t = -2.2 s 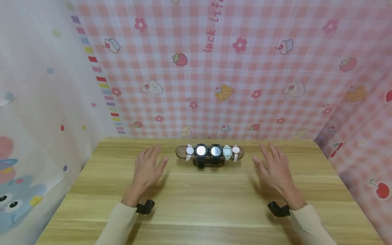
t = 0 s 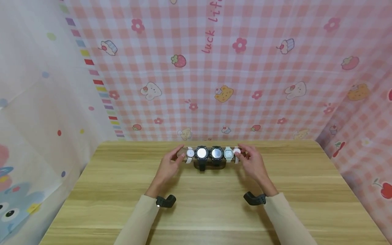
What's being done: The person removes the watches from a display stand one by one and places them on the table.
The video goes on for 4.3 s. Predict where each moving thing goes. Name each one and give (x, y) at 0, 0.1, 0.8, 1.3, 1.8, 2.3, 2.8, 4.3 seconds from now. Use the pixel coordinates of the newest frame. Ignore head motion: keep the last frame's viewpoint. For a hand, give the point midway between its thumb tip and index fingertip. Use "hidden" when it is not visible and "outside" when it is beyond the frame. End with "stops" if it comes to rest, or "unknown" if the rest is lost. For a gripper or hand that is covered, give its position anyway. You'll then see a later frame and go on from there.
small pale pink round watch: (237, 153) (237, 153) (240, 153) (244, 154) (249, 156) (251, 158) (252, 165) (246, 185)
right hand: (234, 148) (233, 148) (236, 148) (240, 149) (244, 150) (246, 153) (247, 160) (240, 179)

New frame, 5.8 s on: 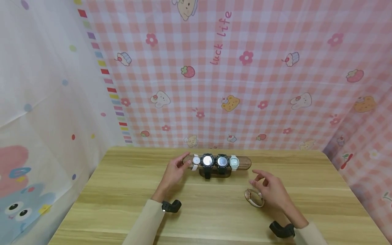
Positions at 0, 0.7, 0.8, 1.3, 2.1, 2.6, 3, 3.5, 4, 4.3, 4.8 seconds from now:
mint green square digital watch: (234, 162) (234, 162) (234, 162) (234, 162) (234, 162) (238, 162) (244, 163) (247, 163) (251, 163) (252, 162) (250, 165)
right hand: (248, 174) (234, 160) (233, 159) (232, 158) (231, 158) (234, 158) (239, 158) (243, 158) (247, 158) (248, 158) (245, 161)

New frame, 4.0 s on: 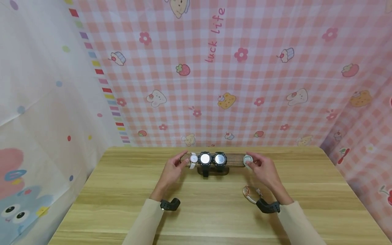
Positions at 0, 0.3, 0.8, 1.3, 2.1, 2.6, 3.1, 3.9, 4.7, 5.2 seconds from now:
mint green square digital watch: (248, 160) (249, 160) (247, 163) (239, 171) (229, 179) (227, 186) (226, 190) (225, 191) (226, 192) (233, 193)
right hand: (244, 156) (245, 155) (243, 158) (234, 167) (225, 175) (222, 181) (220, 184) (218, 188) (219, 188) (222, 178)

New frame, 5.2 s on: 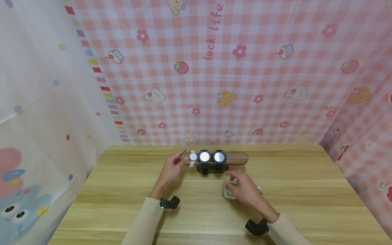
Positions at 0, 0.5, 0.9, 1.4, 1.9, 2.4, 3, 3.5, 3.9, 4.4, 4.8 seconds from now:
black sports watch: (219, 158) (219, 158) (219, 158) (219, 158) (219, 158) (219, 158) (221, 158) (227, 157) (231, 158) (239, 157) (244, 157)
right hand: (222, 176) (226, 162) (227, 155) (223, 154) (218, 153) (217, 153) (218, 153) (224, 153) (229, 153) (237, 153) (241, 152)

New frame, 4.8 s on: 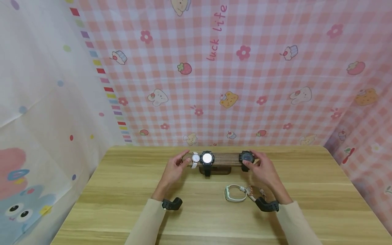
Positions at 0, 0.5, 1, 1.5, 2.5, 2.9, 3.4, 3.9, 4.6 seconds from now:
black sports watch: (247, 159) (249, 160) (251, 160) (259, 158) (231, 166) (219, 175) (212, 183) (210, 187) (210, 189)
right hand: (244, 154) (246, 154) (247, 155) (253, 152) (226, 162) (214, 170) (207, 177) (204, 181) (205, 184)

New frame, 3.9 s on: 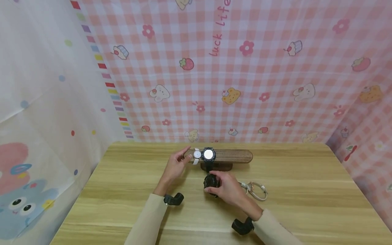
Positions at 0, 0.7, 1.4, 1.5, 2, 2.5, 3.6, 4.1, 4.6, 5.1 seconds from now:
right hand: (206, 178) (206, 180) (206, 181) (206, 180) (221, 162) (243, 149) (240, 150) stops

